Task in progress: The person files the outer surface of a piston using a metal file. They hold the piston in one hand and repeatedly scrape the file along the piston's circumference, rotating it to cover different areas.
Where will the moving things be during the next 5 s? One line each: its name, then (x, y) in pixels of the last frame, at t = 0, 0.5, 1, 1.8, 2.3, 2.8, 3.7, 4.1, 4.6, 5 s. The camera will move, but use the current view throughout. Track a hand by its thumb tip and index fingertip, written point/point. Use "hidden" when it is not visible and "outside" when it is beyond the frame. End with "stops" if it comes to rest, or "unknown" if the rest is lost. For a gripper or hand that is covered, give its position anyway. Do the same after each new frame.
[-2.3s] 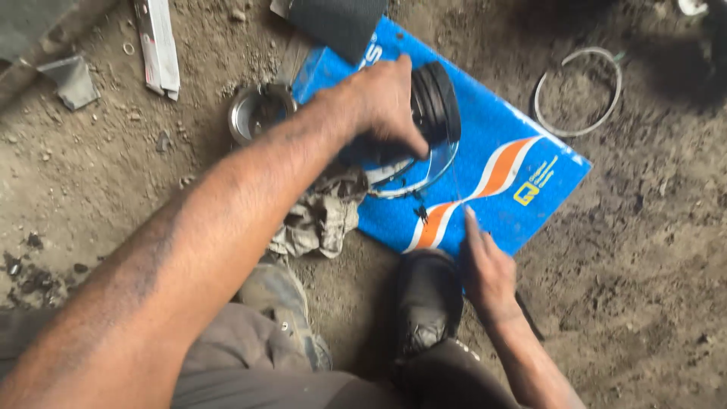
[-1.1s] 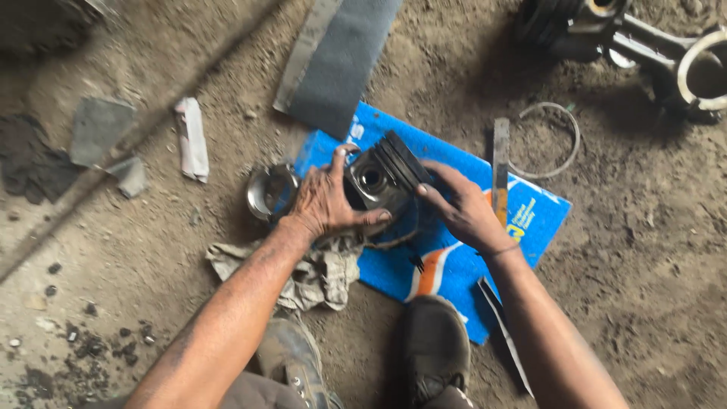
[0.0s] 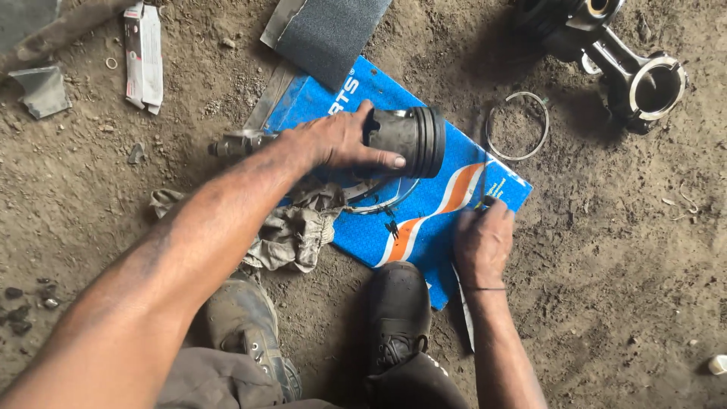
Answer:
long flat metal file: (484, 180) (461, 136) (437, 136) (439, 105) (434, 180) (438, 148) (442, 108) (435, 134) (435, 160) (434, 124)
left hand: (397, 166)/(361, 107) (398, 158)/(378, 112) (395, 154)/(379, 110) (394, 150)/(380, 113) (391, 144)/(371, 103) (388, 141)/(374, 106) (393, 145)/(374, 104) (394, 143)/(373, 99) (387, 143)/(372, 111) (391, 144)/(371, 101)
right hand: (473, 209)/(491, 201) (451, 211)/(473, 172) (432, 223)/(453, 178) (438, 205)/(454, 155) (435, 222)/(450, 181) (437, 223)/(450, 169) (441, 188)/(457, 141) (435, 226)/(450, 166) (436, 231)/(450, 177) (437, 214)/(450, 156)

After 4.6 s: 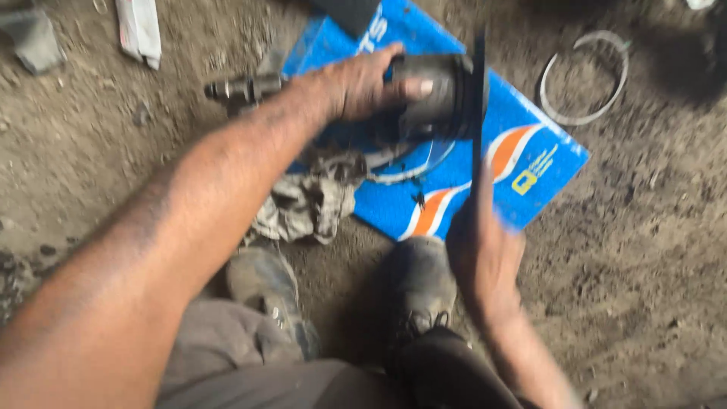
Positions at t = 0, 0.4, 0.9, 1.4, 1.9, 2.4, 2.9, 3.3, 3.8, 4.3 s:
long flat metal file: (478, 119) (482, 75) (484, 51) (472, 139) (477, 138) (474, 49) (481, 72) (475, 118) (474, 129) (488, 51)
left hand: (420, 99)/(402, 62) (424, 99)/(402, 50) (426, 104)/(402, 51) (427, 90)/(407, 41) (423, 93)/(405, 54) (425, 99)/(406, 59) (425, 87)/(405, 46) (425, 89)/(405, 44) (420, 72)/(411, 56) (419, 79)/(409, 61)
right hand: (469, 201)/(493, 140) (471, 183)/(494, 116) (470, 165)/(495, 111) (464, 207)/(485, 154) (463, 204)/(489, 145) (470, 164)/(495, 98) (472, 169)/(495, 100) (473, 193)/(486, 136) (459, 193)/(482, 144) (463, 177)/(493, 129)

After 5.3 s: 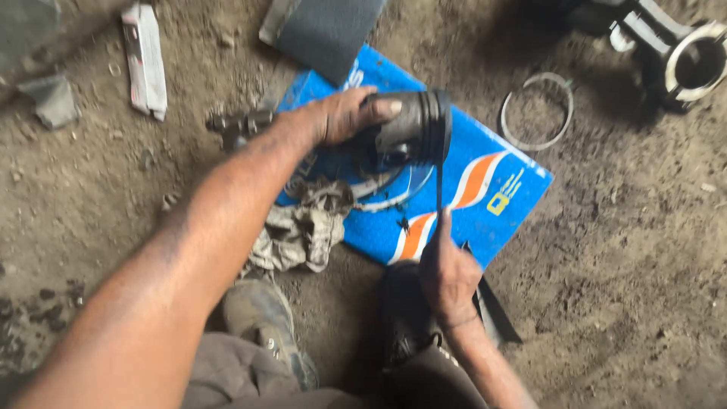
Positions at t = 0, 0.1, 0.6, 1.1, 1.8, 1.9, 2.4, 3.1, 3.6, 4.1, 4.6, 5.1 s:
dark metal piston with connecting rod: (409, 130) (402, 131) (405, 128) (404, 147) (404, 149) (407, 130) (405, 136) (401, 122) (403, 154) (409, 155) (410, 137) (409, 136)
long flat metal file: (440, 176) (440, 96) (442, 96) (435, 193) (435, 190) (442, 173) (444, 96) (491, 211) (469, 163) (464, 157) (433, 150) (418, 96)
left hand: (394, 110)/(387, 102) (392, 114)/(389, 112) (391, 115)/(390, 120) (397, 116)/(390, 101) (394, 119)/(390, 110) (391, 119)/(386, 114) (397, 118)/(390, 117) (393, 147)/(348, 135) (392, 148)/(359, 163) (395, 193)/(408, 104) (406, 182)/(389, 107) (403, 182)/(392, 113)
right hand: (441, 216)/(452, 175) (437, 200)/(454, 155) (435, 196)/(451, 140) (434, 227)/(448, 177) (437, 237)/(448, 184) (441, 227)/(455, 179) (437, 196)/(458, 139) (472, 262)/(501, 235) (455, 229)/(482, 193) (448, 224)/(478, 185) (437, 225)/(450, 183) (429, 192)/(436, 136)

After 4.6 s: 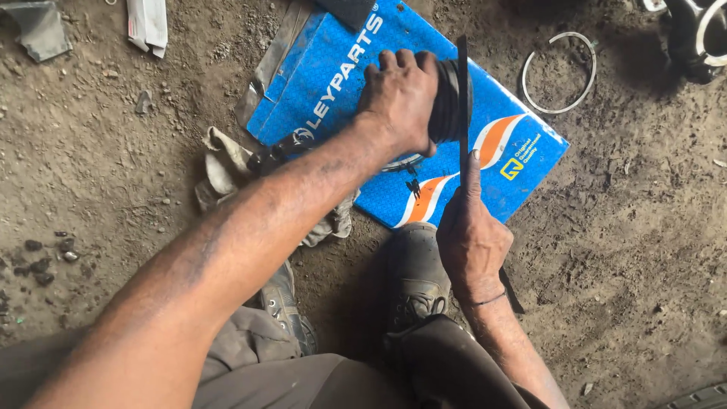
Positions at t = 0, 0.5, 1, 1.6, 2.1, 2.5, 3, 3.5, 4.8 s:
long flat metal file: (463, 119) (456, 54) (462, 141) (454, 74) (459, 51) (459, 55) (460, 91) (463, 156) (450, 94)
left hand: (428, 153)/(416, 64) (424, 152)/(419, 72) (425, 149)/(421, 68) (421, 150)/(418, 71) (426, 143)/(424, 59) (426, 152)/(422, 68) (428, 147)/(423, 60) (426, 145)/(417, 58) (433, 144)/(401, 64)
right hand: (458, 201)/(480, 159) (455, 167)/(472, 105) (462, 211)/(477, 151) (457, 180)/(474, 122) (458, 140)/(480, 81) (458, 165)/(479, 108) (467, 180)/(481, 115) (464, 213)/(483, 150) (454, 183)/(467, 140)

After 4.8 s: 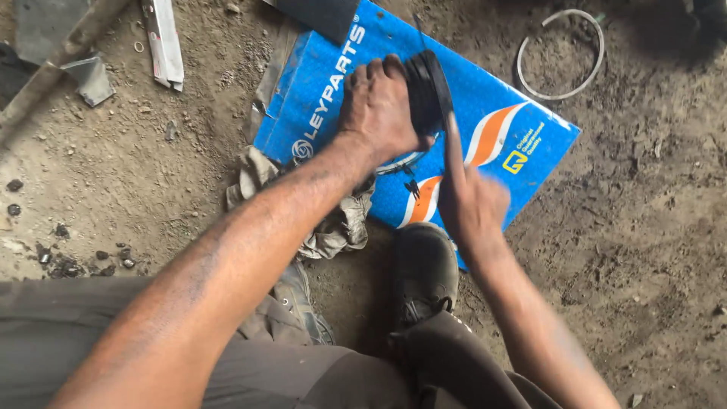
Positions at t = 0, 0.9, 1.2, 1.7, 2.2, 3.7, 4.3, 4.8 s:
dark metal piston with connecting rod: (420, 95) (394, 64) (395, 67) (391, 100) (410, 123) (402, 118) (386, 107) (390, 120)
long flat metal file: (438, 91) (381, 49) (451, 101) (445, 39) (475, 33) (441, 111) (421, 94) (439, 162)
left hand: (429, 141)/(389, 68) (421, 97)/(359, 54) (415, 113)/(361, 57) (404, 155)/(345, 80) (410, 157)/(372, 148) (397, 122)/(406, 108) (379, 93)/(402, 100) (378, 106)/(399, 98)
right hand: (454, 179)/(458, 135) (466, 130)/(429, 92) (498, 159)/(478, 128) (429, 119)/(445, 108) (448, 98)/(468, 87) (464, 196)/(464, 144) (441, 178)/(435, 126) (443, 198)/(444, 156)

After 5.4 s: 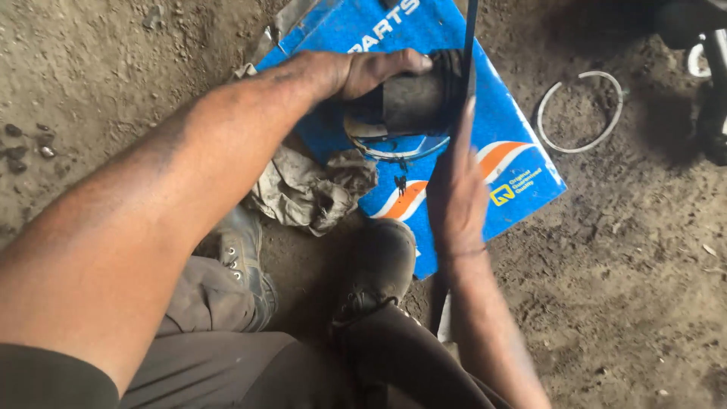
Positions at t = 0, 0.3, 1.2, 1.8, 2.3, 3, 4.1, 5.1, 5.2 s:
dark metal piston with connecting rod: (416, 95) (423, 103) (431, 92) (432, 103) (433, 91) (434, 94) (429, 112) (430, 115) (436, 102)
long flat metal file: (468, 66) (474, 87) (480, 73) (460, 170) (480, 82) (464, 160) (469, 132) (473, 76) (486, 46)
left hand: (427, 69)/(437, 94) (422, 62)/(422, 67) (440, 61)/(423, 90) (430, 71)/(414, 84) (439, 48)/(422, 70) (437, 52)/(428, 80) (435, 96)/(443, 86) (437, 95)/(441, 115) (440, 91)/(443, 105)
right hand: (447, 194)/(466, 148) (452, 194)/(471, 151) (453, 190)/(476, 144) (440, 217)/(464, 177) (455, 202)/(475, 159) (446, 213)/(473, 166) (459, 209)/(485, 131) (470, 195)/(488, 130) (473, 166)/(498, 104)

